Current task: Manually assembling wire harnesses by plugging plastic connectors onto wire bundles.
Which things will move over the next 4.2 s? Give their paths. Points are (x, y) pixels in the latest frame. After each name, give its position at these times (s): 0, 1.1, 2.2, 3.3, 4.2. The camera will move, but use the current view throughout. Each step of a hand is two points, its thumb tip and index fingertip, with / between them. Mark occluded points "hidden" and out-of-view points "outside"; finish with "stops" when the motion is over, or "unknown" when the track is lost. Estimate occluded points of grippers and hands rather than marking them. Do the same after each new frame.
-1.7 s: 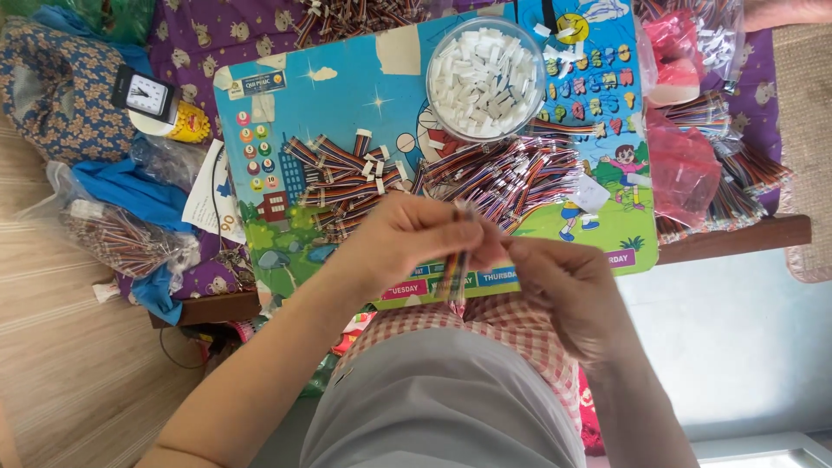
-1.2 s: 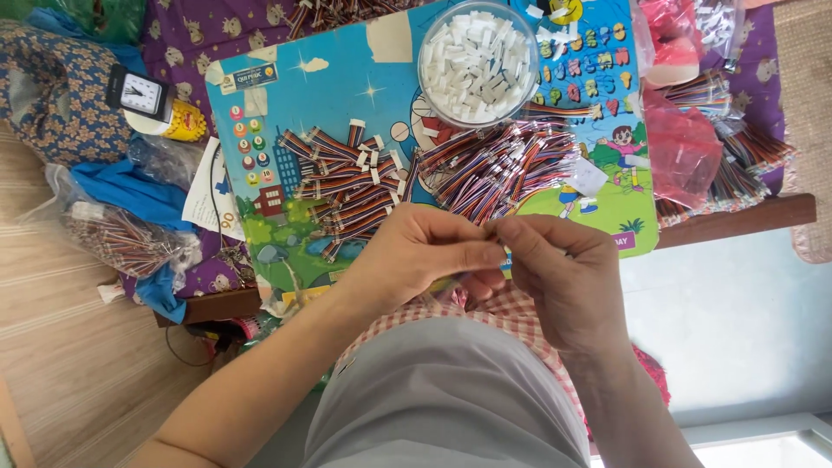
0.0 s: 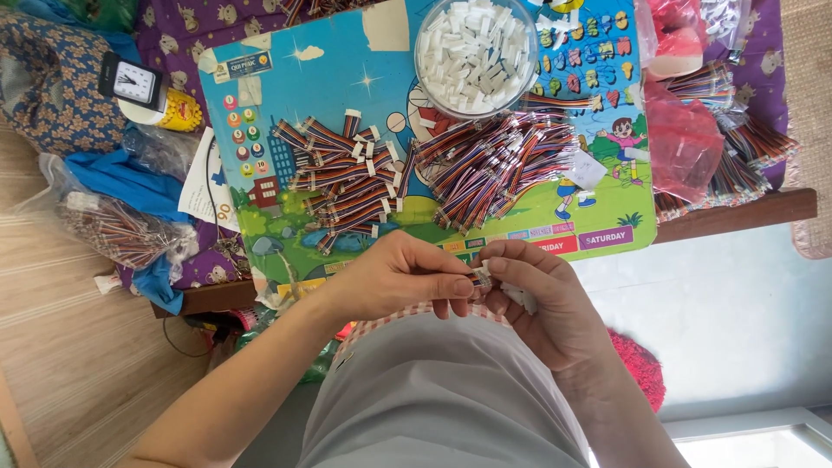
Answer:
multicolored ribbon wire bundle: (452, 281) (453, 299) (438, 288) (444, 277) (451, 263)
handful of white plastic connectors: (520, 298) hidden (552, 301) (542, 281) (548, 272)
left hand: (470, 290)/(480, 289) (476, 312)/(487, 310) (472, 291)/(473, 301) (473, 276)/(483, 285) (472, 264)/(485, 279)
right hand: (492, 265)/(481, 251) (504, 270)/(486, 269) (500, 296)/(488, 267) (490, 281)/(491, 264) (489, 271)/(491, 251)

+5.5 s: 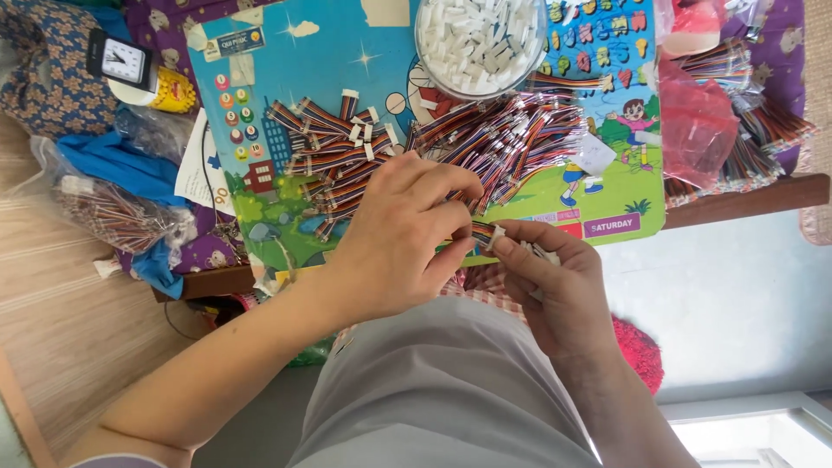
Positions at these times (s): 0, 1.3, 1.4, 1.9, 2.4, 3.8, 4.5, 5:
multicolored ribbon wire bundle: hidden hidden hidden (454, 189) (476, 186) (470, 269) (453, 283) (448, 275)
handful of white plastic connectors: (542, 257) (548, 267) (540, 270) (499, 267) hidden (534, 267) (554, 281) (552, 268)
left hand: (472, 235)/(462, 235) (408, 182)/(406, 182) (458, 209)/(446, 199) (442, 197)/(430, 195) (490, 218)/(497, 211) (498, 276)/(506, 278) (488, 282)/(495, 287) (480, 279)/(484, 287)
right hand: (499, 246)/(497, 230) (542, 226)/(525, 218) (533, 225)/(512, 223) (479, 227)/(465, 229) (471, 237)/(467, 242) (512, 255)/(499, 215) (517, 277)/(507, 258) (512, 278)/(503, 257)

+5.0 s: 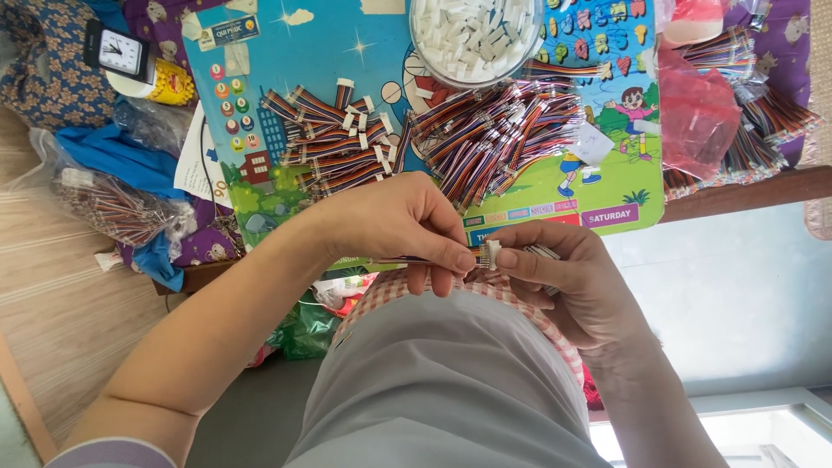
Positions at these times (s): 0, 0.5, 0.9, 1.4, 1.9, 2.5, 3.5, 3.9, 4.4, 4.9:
multicolored ribbon wire bundle: (433, 259) (435, 251) (444, 231) (434, 235) (431, 231) (320, 164) (309, 126) stops
multicolored ribbon wire bundle: hidden hidden hidden hidden hidden hidden (423, 152) (459, 164) (484, 219) (500, 236)
handful of white plastic connectors: (543, 256) (542, 252) (534, 249) (527, 252) (522, 248) hidden hidden hidden (537, 215) (551, 203)
white plastic connector: (491, 254) (493, 249) (489, 230) (478, 237) (475, 234) hidden (304, 93) stops
left hand: (468, 265)/(473, 274) (474, 254)/(482, 257) (481, 242)/(483, 257) (456, 238)/(457, 259) (459, 239)/(449, 270) (368, 170)/(363, 170) (426, 147)/(416, 159) (472, 189)/(481, 188) (521, 206)/(527, 214) (550, 206)/(547, 220)
right hand: (502, 266)/(494, 246) (500, 266)/(497, 247) (484, 241)/(489, 230) (479, 245)/(487, 236) (475, 240)/(478, 229) (477, 226)/(470, 229) (436, 193)/(429, 192) (456, 214)/(448, 218) (517, 177)/(509, 175) (516, 166)/(504, 164)

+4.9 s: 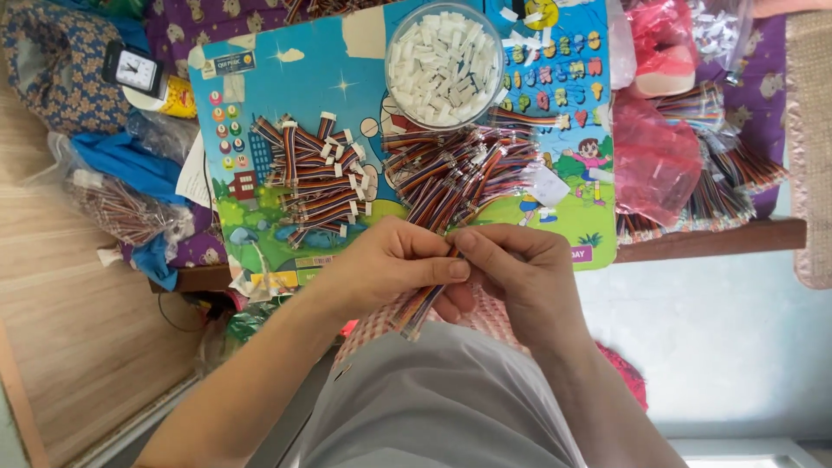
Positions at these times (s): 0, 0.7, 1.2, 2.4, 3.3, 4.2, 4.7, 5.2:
multicolored ribbon wire bundle: (426, 291) (425, 256) (421, 291) (407, 337) (388, 342) (397, 333) (399, 323) (393, 319)
handful of white plastic connectors: (485, 266) (507, 253) hidden hidden hidden (503, 326) (499, 323) (486, 324)
white plastic connector: hidden (469, 245) (456, 276) (469, 320) (455, 329) (443, 331) (440, 323) (430, 323)
left hand: (472, 274)/(469, 286) (457, 261)/(470, 262) (451, 294)/(462, 297) (448, 333)/(451, 340) (432, 336)/(442, 341) (433, 333)/(446, 335) (431, 328)/(440, 348) (420, 321)/(422, 343)
right hand: (452, 231)/(447, 225) (477, 254)/(465, 229) (466, 287)/(454, 270) (483, 325)/(475, 295) (469, 331)/(463, 302) (454, 320)/(459, 298) (451, 309)/(459, 293) (438, 312)/(446, 298)

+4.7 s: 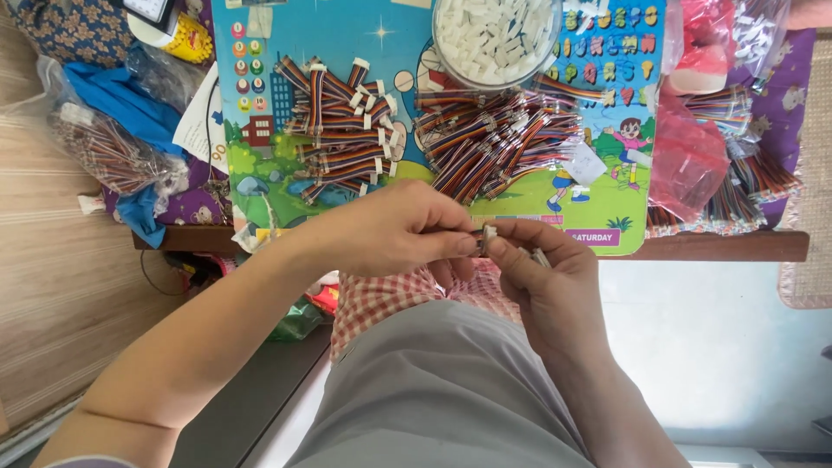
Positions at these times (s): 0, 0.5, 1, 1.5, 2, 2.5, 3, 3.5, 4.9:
multicolored ribbon wire bundle: (442, 239) (433, 237) (422, 231) (350, 127) stops
multicolored ribbon wire bundle: hidden hidden hidden (468, 178) (470, 182) (468, 183) (450, 220) (461, 263) (429, 264)
handful of white plastic connectors: (536, 257) (522, 259) (509, 252) (524, 264) (484, 261) (495, 260) (510, 260) (529, 258) hidden
white plastic connector: (489, 237) (477, 239) (464, 233) (385, 106) stops
left hand: (475, 248)/(482, 272) (459, 245)/(461, 272) (448, 233)/(442, 258) (449, 207)/(440, 178) (445, 192)/(445, 192) (465, 211)/(473, 197) (468, 204)/(479, 200) (491, 257)/(494, 266) (463, 262)/(464, 275)
right hand: (485, 244)/(490, 230) (470, 248)/(477, 235) (462, 245)/(465, 231) (507, 212)/(496, 218) (459, 213)/(448, 215) (457, 228)/(449, 226) (500, 209)/(488, 217) (495, 195)/(479, 216) (498, 266)/(490, 241)

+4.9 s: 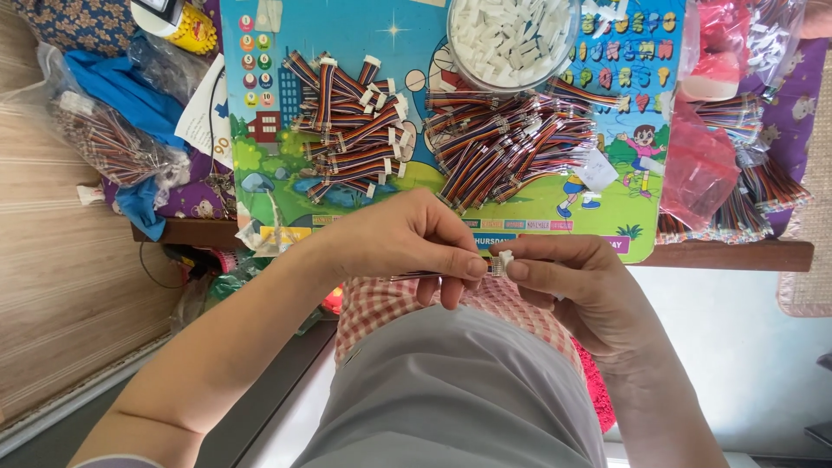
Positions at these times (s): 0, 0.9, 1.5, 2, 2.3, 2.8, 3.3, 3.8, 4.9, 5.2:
multicolored ribbon wire bundle: (442, 270) (442, 258) (446, 247) (444, 254) (443, 249) (432, 253) (443, 235) (458, 227) (404, 173) (363, 143)
handful of white plastic connectors: hidden (558, 274) (546, 267) (538, 273) (536, 273) (527, 284) (530, 269) (521, 288) (508, 282) (534, 266)
white plastic connector: (506, 260) (494, 257) (490, 246) (485, 256) (485, 252) (473, 261) (484, 244) (485, 236) (438, 189) (405, 133)
left hand: (482, 273)/(483, 285) (474, 263)/(484, 268) (468, 260)/(477, 278) (460, 260)/(466, 291) (453, 261)/(463, 279) (457, 266)/(456, 281) (472, 234)/(462, 227) (464, 239)/(449, 246) (425, 194)/(424, 194) (448, 184)/(438, 177)
right hand: (514, 275)/(506, 249) (484, 267)/(494, 247) (486, 255)/(494, 240) (483, 262)/(488, 247) (483, 261)/(487, 248) (469, 268)/(473, 256) (487, 250)/(483, 238) (488, 242)/(483, 230) (478, 233)/(474, 225) (527, 216)/(512, 212)

